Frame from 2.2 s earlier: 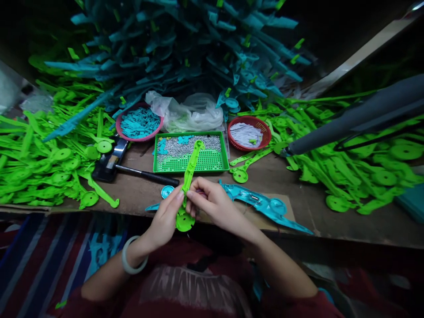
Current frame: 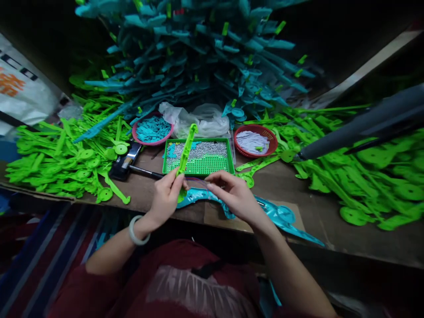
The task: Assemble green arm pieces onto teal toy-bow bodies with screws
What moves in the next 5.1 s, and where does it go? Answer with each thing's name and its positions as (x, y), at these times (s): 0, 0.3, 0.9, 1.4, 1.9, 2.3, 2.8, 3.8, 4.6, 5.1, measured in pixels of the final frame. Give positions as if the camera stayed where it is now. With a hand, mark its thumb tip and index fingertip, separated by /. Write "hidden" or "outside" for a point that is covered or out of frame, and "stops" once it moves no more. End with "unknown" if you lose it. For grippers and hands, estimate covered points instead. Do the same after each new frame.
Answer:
green arm piece (hollow half): (184, 163) (175, 159) (197, 187) (204, 179) (202, 172) (193, 173) (193, 179) (138, 227) (129, 195) (155, 178)
black-handled hammer: (142, 171) (142, 171) (142, 171) (142, 171) (142, 171) (142, 171) (142, 171) (141, 173) (144, 123) (144, 123)
left hand: (186, 174)/(190, 180) (177, 161)/(184, 161) (193, 197)/(199, 197) (207, 187)/(215, 189) (198, 181)/(205, 168) (191, 182)/(198, 170) (191, 187)/(199, 174) (130, 204)/(147, 202) (119, 184)/(130, 183) (150, 169)/(156, 173)
right hand: (207, 183)/(206, 182) (191, 194)/(190, 193) (231, 190)/(227, 192) (216, 174)/(214, 182) (204, 170)/(209, 170) (199, 177)/(201, 173) (200, 179)/(196, 180) (150, 177)/(147, 178) (150, 154)/(148, 149) (190, 190)/(188, 189)

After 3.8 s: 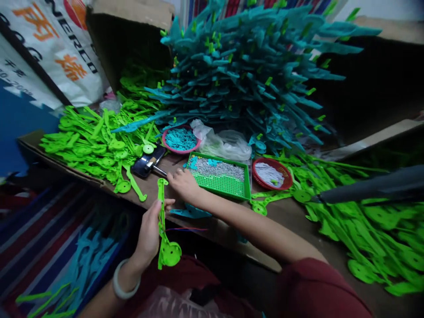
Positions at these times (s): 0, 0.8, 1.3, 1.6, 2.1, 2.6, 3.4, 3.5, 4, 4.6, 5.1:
green arm piece (hollow half): (162, 223) (154, 191) (180, 182) (187, 196) stops
black-handled hammer: (163, 173) (177, 129) stops
left hand: (160, 199)/(171, 202) (149, 178)/(155, 180) (179, 172)/(180, 178) (180, 186)/(177, 186) (198, 210)/(195, 199) (191, 210)/(191, 201) (188, 209)/(188, 205) (189, 209)/(188, 206) (192, 210)/(195, 209) (191, 213)/(192, 210) (196, 214)/(192, 212)
right hand: (175, 180)/(171, 180) (185, 159)/(182, 154) (212, 202)/(209, 200) (221, 215)/(215, 212) (207, 210)/(202, 209) (196, 216)/(194, 219) (200, 212)/(199, 216) (200, 213)/(199, 217) (201, 214)/(201, 217) (205, 213)/(206, 218) (200, 219)/(201, 222)

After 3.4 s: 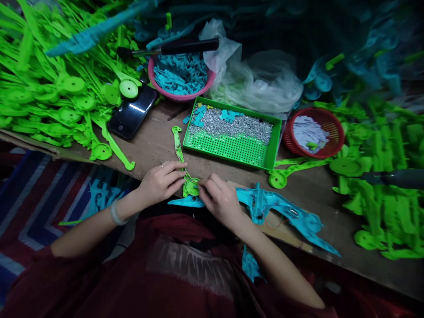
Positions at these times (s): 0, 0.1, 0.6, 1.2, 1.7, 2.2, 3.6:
green arm piece (hollow half): (182, 162) (181, 161) (184, 163) (184, 163) (184, 163) (183, 161) (161, 156)
teal toy-bow body: (258, 201) (258, 201) (258, 201) (258, 201) (258, 201) (258, 201) (243, 190)
left hand: (185, 182)/(186, 177) (187, 181)/(185, 178) (190, 183)/(194, 182) (189, 187)/(191, 182) (194, 188)/(190, 184) (192, 183)/(191, 181) (188, 193)/(190, 185)
right hand: (200, 186)/(198, 188) (200, 187)/(199, 190) (201, 187)/(201, 190) (206, 187)/(207, 192) (200, 196)/(201, 196) (213, 191)/(210, 192) (203, 187)/(195, 180)

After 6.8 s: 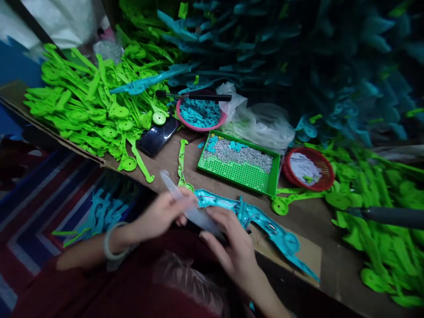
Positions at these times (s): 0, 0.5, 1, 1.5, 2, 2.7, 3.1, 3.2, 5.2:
green arm piece (hollow half): (182, 169) (188, 173) (190, 170) (192, 168) (196, 173) (195, 180) (196, 180) (197, 180) (195, 185)
translucent plastic blade piece: (191, 210) (166, 187) (176, 191) (178, 190) (178, 180) (192, 183) (192, 179) (192, 180) (189, 186)
left hand: (191, 194)/(192, 201) (174, 187)/(168, 192) (181, 195)/(175, 198) (184, 194)/(179, 198) (184, 179)/(179, 178) (194, 176)/(186, 172) (192, 171)/(182, 169) (193, 173)/(183, 171) outside
right hand: (206, 232)/(206, 212) (189, 200)/(187, 186) (195, 199)/(192, 186) (194, 195)/(192, 183) (213, 198)/(213, 178) (202, 210)/(200, 193) stops

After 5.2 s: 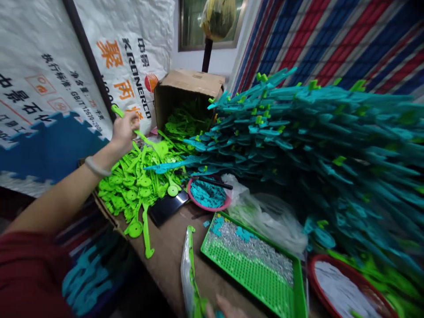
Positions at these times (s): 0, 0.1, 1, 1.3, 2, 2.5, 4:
translucent plastic blade piece: (186, 274) (186, 274) (180, 266) (180, 260) (186, 259) (178, 279) (188, 283)
green arm piece (cover half): (141, 135) (152, 184) (192, 274) (191, 270) (194, 266) (187, 289) (194, 297)
left hand: (141, 116)/(144, 122) (156, 151)/(156, 160) (182, 293)/(192, 274) (182, 300)/(192, 284) outside/(197, 304) outside outside

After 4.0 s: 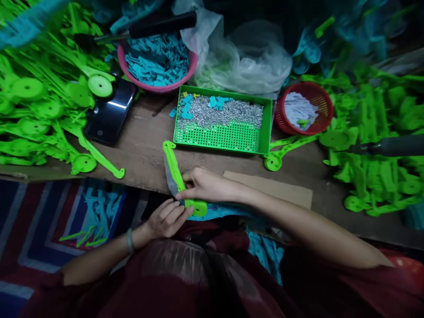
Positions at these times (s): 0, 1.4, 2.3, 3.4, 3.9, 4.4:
teal toy-bow body: (240, 214) (274, 177) (272, 178) (257, 179) (267, 179) (254, 179)
translucent plastic blade piece: (170, 178) (175, 170) (174, 164) (177, 167) stops
green arm piece (cover half): (180, 182) (184, 173) (185, 169) stops
gray electric screwdriver: (394, 147) outside hidden (255, 73) (219, 224) (253, 95)
left hand: (184, 209)/(190, 209) (198, 206)/(204, 195) (203, 221)/(208, 193) (199, 200)/(209, 192) stops
right hand: (177, 198)/(190, 195) outside (311, 79)/(318, 36) (255, 103)/(266, 97) (213, 213)/(214, 226) (232, 122)/(233, 113)

